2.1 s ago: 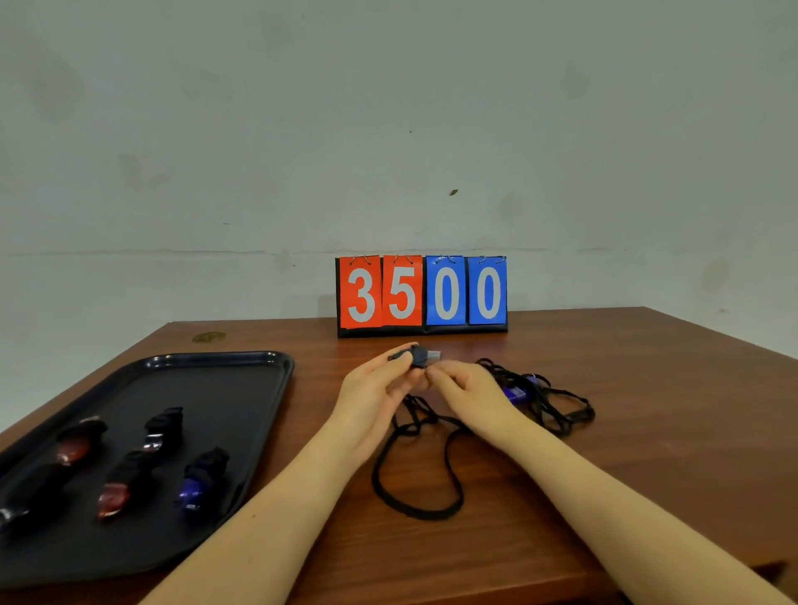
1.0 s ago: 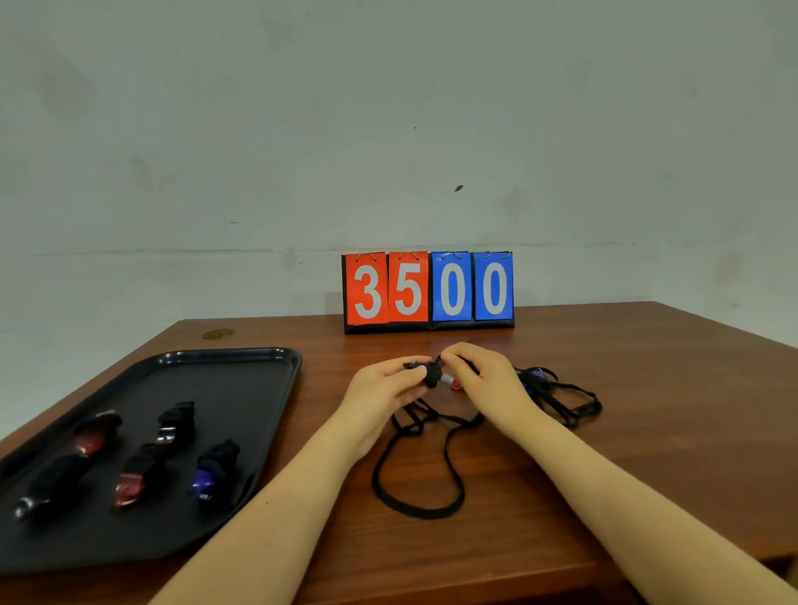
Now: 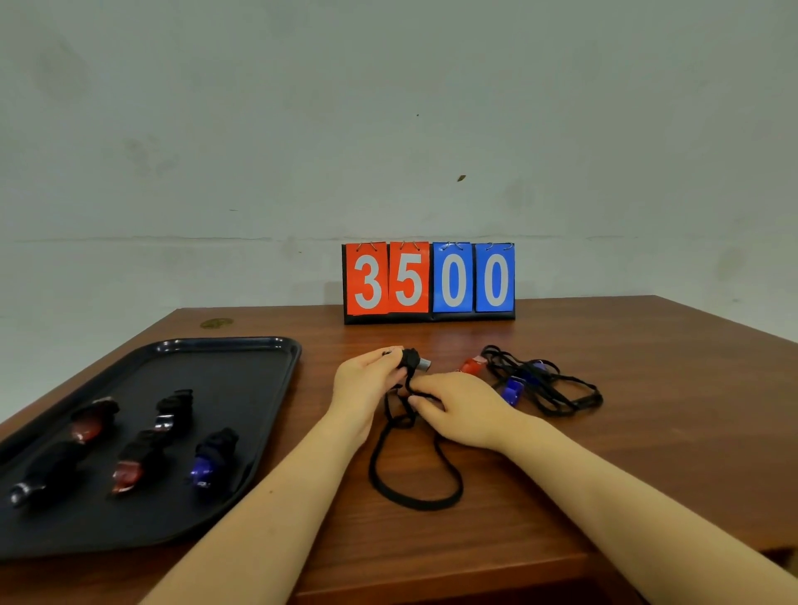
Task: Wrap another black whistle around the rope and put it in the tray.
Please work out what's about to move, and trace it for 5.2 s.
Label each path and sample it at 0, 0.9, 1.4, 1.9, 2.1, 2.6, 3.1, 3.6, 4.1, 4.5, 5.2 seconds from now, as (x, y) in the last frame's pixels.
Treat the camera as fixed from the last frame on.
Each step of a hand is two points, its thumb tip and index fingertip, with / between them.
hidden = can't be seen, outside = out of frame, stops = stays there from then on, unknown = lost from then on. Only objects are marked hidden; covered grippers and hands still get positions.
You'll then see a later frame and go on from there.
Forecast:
black whistle with black cord: (410, 359) (440, 379) (412, 343) (403, 353) (396, 351) (432, 359) (418, 345) (411, 361) (430, 357) (416, 336) (406, 353)
left hand: (398, 355)/(401, 346) (432, 364)/(445, 354) (398, 339)/(406, 324) (394, 342)/(399, 329) (384, 340)/(394, 330) (420, 348)/(432, 338) (400, 342)/(408, 330) (402, 349)/(406, 336) (415, 351)/(424, 342) (400, 336)/(407, 328) (391, 347)/(392, 341)
right hand: (408, 395)/(408, 401) (447, 341)/(442, 350) (427, 365)/(421, 382) (423, 366)/(418, 377) (406, 380)/(403, 390) (445, 338)/(439, 347) (425, 361)/(413, 367) (426, 357)/(424, 367) (445, 334)/(444, 343) (437, 341)/(427, 346) (430, 381)/(421, 365)

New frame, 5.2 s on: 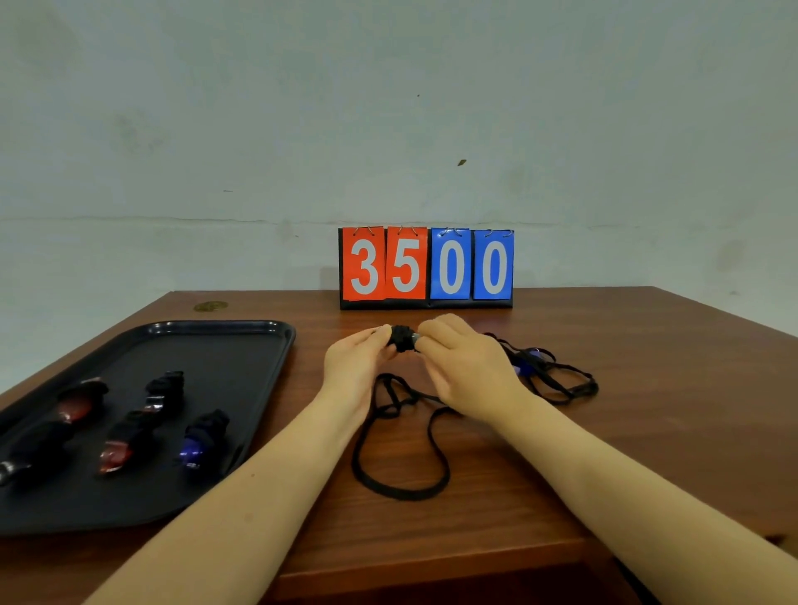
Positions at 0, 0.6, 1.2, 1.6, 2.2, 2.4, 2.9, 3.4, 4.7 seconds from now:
black whistle with black cord: (401, 338) (408, 337) (410, 339) (415, 330) (418, 346) (414, 344) (410, 348) (416, 351) (411, 340)
left hand: (387, 331)/(387, 326) (394, 323)/(396, 314) (396, 329)/(404, 322) (398, 328)/(409, 317) (410, 333)/(423, 341) (407, 324)/(419, 336) (407, 322)/(417, 348) (410, 327)/(414, 343) (396, 322)/(427, 333)
right hand: (425, 366)/(416, 350) (426, 345)/(423, 337) (427, 340)/(426, 336) (434, 325)/(427, 322) (435, 330)/(424, 326) (429, 337)/(418, 328) (418, 340)/(413, 346) (424, 348)/(418, 352) (409, 339)/(406, 323)

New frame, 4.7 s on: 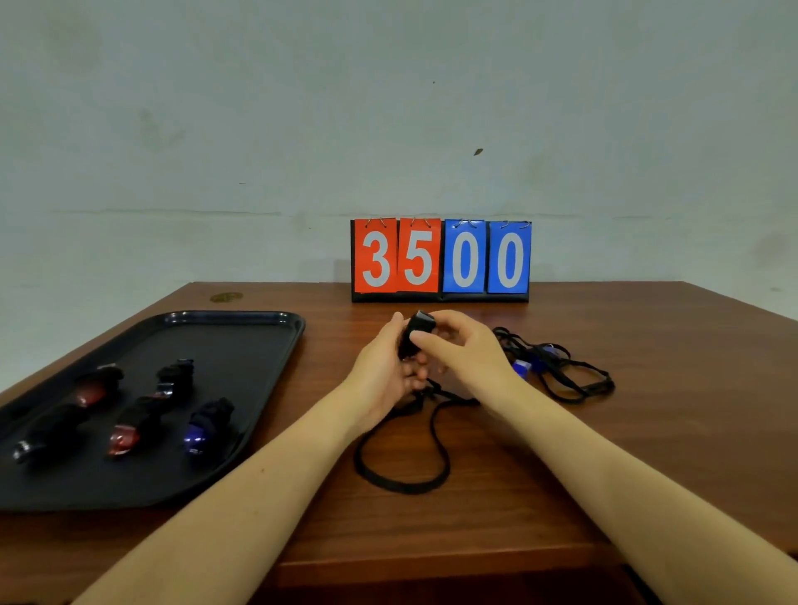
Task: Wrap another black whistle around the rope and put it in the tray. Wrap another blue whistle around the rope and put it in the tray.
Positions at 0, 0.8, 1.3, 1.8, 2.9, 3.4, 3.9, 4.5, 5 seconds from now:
black whistle with black cord: (416, 333) (337, 355) (243, 363) (235, 383) stops
blue whistle with black cord: (520, 369) (520, 369) (520, 369) (520, 369) (520, 369) (513, 368) (419, 257) (364, 317) (346, 327)
left hand: (402, 314)/(434, 326) (203, 323)/(210, 313) (17, 380)/(43, 363) (16, 398)/(53, 370) (433, 370)/(449, 370) (517, 370)/(505, 364) (428, 260)/(417, 255) (386, 310)/(367, 311) (355, 317)/(355, 313)
right hand: (414, 331)/(412, 315) (328, 342)/(330, 323) (233, 344)/(245, 338) (225, 362)/(237, 356) (507, 345)/(494, 335) (548, 372)/(542, 367) (437, 317)/(425, 314) (429, 314)/(418, 333) (511, 274)/(493, 286)

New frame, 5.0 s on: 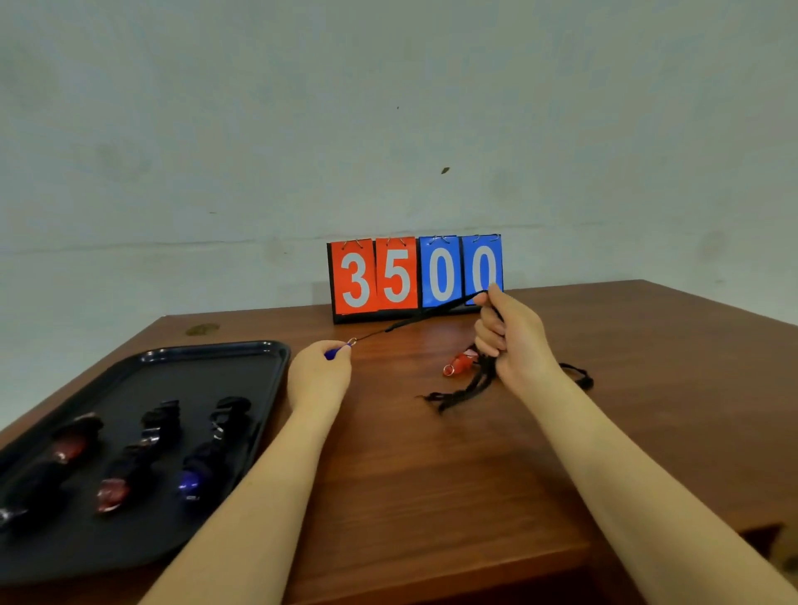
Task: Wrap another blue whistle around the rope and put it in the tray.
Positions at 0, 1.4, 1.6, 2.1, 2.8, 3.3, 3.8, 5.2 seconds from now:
blue whistle with black cord: (334, 353) (380, 320) (385, 331) (405, 354) (414, 344) (394, 352) (404, 356) (399, 358)
left hand: (342, 342)/(341, 337) (371, 319)/(366, 310) (378, 329)/(371, 320) (404, 346)/(406, 329) (403, 343)/(404, 329) (387, 347)/(385, 332) (400, 350)/(400, 336) (393, 348)/(395, 333)
right hand: (489, 290)/(475, 303) (403, 367)/(394, 368) (388, 382)/(381, 385) (434, 337)/(421, 348) (410, 364)/(406, 384) (418, 348)/(408, 363) (427, 340)/(416, 356) (411, 359)/(403, 376)

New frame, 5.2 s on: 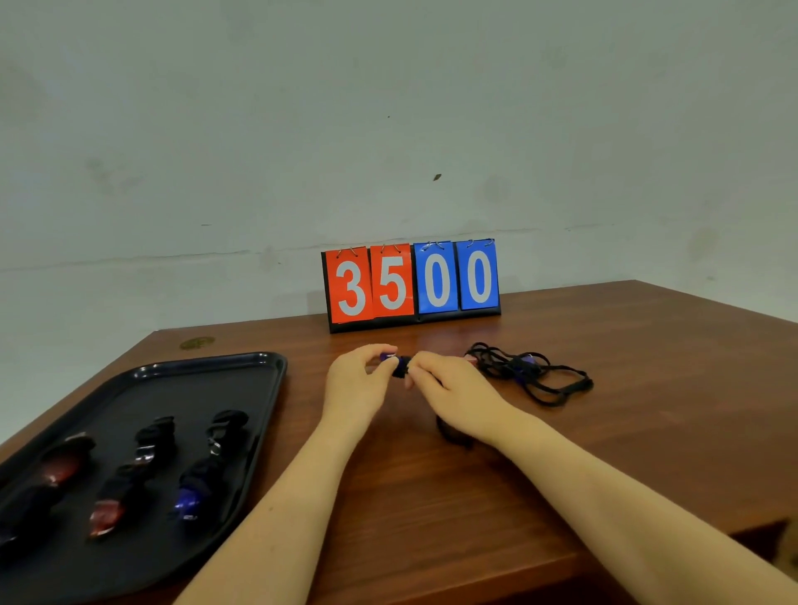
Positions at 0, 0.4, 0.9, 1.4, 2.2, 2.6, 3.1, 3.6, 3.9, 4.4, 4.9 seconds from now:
blue whistle with black cord: (398, 365) (426, 372) (404, 342) (397, 363) (410, 333) (382, 351) (429, 364) (430, 350) (415, 351) (399, 357) (403, 364)
left hand: (391, 355)/(392, 340) (415, 361)/(427, 349) (386, 340)/(386, 327) (386, 353)/(387, 337) (392, 335)/(394, 323) (368, 344)/(365, 331) (410, 356)/(418, 343) (428, 355)/(422, 332) (414, 344)/(418, 329) (399, 335)/(401, 341) (397, 341)/(402, 352)
right hand: (410, 366)/(403, 383) (434, 334)/(434, 354) (413, 359)/(406, 377) (416, 357)/(408, 368) (417, 361)/(413, 390) (405, 369)/(405, 385) (436, 335)/(435, 364) (440, 337)/(426, 350) (425, 350)/(417, 372) (412, 360)/(405, 353) (412, 357)/(409, 350)

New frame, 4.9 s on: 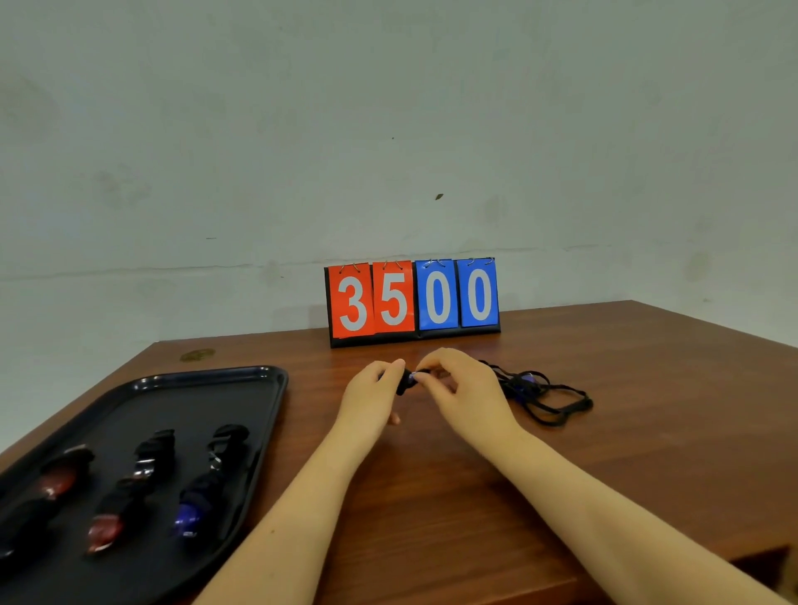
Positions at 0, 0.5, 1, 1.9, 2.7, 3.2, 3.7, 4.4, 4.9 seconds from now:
blue whistle with black cord: (405, 380) (407, 377) (405, 375) (407, 376) (408, 376) (413, 357) (405, 365) (392, 360) (388, 359)
left hand: (399, 357)/(404, 368) (398, 358)/(414, 371) (411, 357)/(422, 367) (408, 355)/(412, 372) (409, 352)/(419, 372) (418, 354)/(422, 360) (418, 347)/(422, 365) (388, 345)/(410, 351) (376, 341)/(400, 354)
right hand: (415, 374)/(412, 367) (420, 362)/(409, 368) (419, 365)/(410, 365) (419, 373)/(411, 371) (421, 363)/(408, 365) (432, 349)/(417, 346) (421, 355)/(403, 358) (423, 360)/(417, 367) (418, 356)/(414, 363)

